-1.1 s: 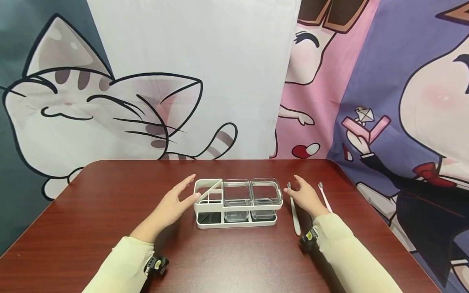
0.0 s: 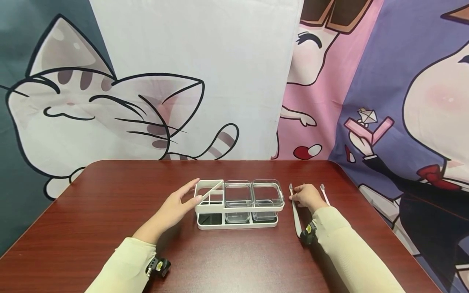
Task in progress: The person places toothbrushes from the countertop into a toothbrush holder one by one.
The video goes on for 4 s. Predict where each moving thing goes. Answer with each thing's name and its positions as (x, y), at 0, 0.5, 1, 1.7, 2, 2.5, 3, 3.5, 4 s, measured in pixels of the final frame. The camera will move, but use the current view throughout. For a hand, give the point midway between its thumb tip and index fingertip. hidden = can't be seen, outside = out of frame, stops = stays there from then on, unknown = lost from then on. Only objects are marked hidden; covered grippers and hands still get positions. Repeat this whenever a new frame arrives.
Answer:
pale gray toothbrush: (295, 212) (296, 211) (297, 210) (299, 204) (299, 197) (301, 185) (301, 176) (291, 167) (276, 162)
right hand: (292, 196) (291, 197) (293, 195) (296, 185) (298, 179) (301, 164) (303, 154) (294, 145) (279, 139)

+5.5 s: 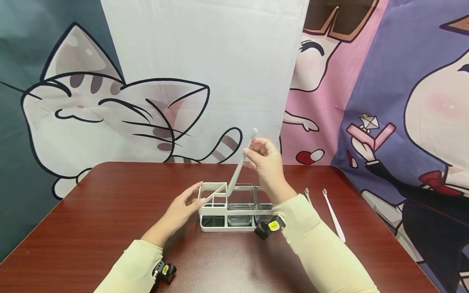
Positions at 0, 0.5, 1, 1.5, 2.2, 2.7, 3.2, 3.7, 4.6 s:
pale gray toothbrush: (241, 164) (230, 170) (223, 179) (219, 187) (218, 195) stops
right hand: (247, 147) (233, 157) (224, 165) (218, 176) (216, 184) (215, 186) (213, 185) (218, 181) (258, 175)

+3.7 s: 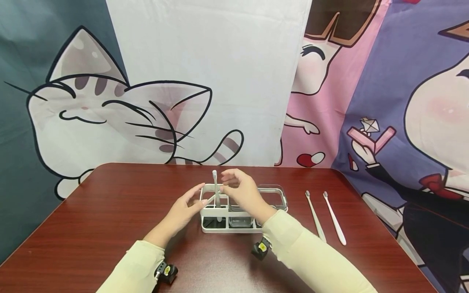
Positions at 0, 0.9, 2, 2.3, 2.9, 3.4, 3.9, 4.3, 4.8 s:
right hand: (220, 182) (259, 176) (297, 176) (304, 179) (311, 186) (313, 192) (311, 198) (309, 202) (309, 204)

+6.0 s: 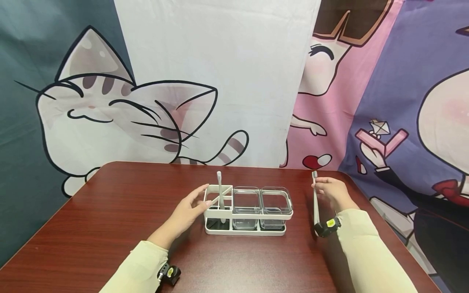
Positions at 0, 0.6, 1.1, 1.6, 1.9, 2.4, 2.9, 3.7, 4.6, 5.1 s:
pale green toothbrush: (316, 204) (313, 191) (308, 184) (293, 176) (280, 173) (260, 173) (248, 169) (232, 176) (227, 191) (228, 196)
right hand: (312, 184) (312, 169) (308, 160) (299, 151) (286, 150) (267, 150) (255, 148) (234, 159) (226, 176) (228, 182)

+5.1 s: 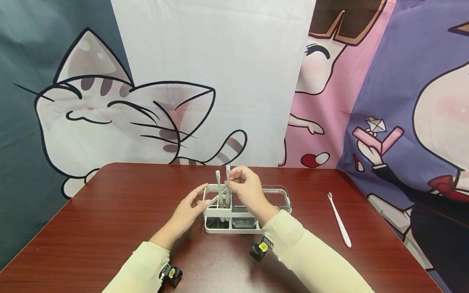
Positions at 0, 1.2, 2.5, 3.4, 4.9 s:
right hand: (227, 181) (228, 185) (259, 176) (292, 176) (331, 188)

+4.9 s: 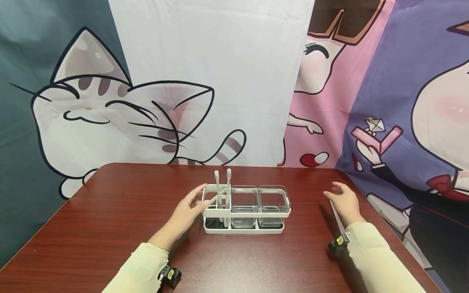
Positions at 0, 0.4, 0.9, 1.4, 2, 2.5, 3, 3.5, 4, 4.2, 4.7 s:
pink toothbrush: (339, 220) (339, 220) (339, 220) (337, 217) (336, 215) (336, 215) (336, 213) (336, 207) (333, 200) (330, 194) (322, 184)
right hand: (330, 188) (334, 192) (334, 195) (333, 200) (331, 202) (330, 202) (329, 199) (327, 190) (321, 176) (320, 170) (320, 154)

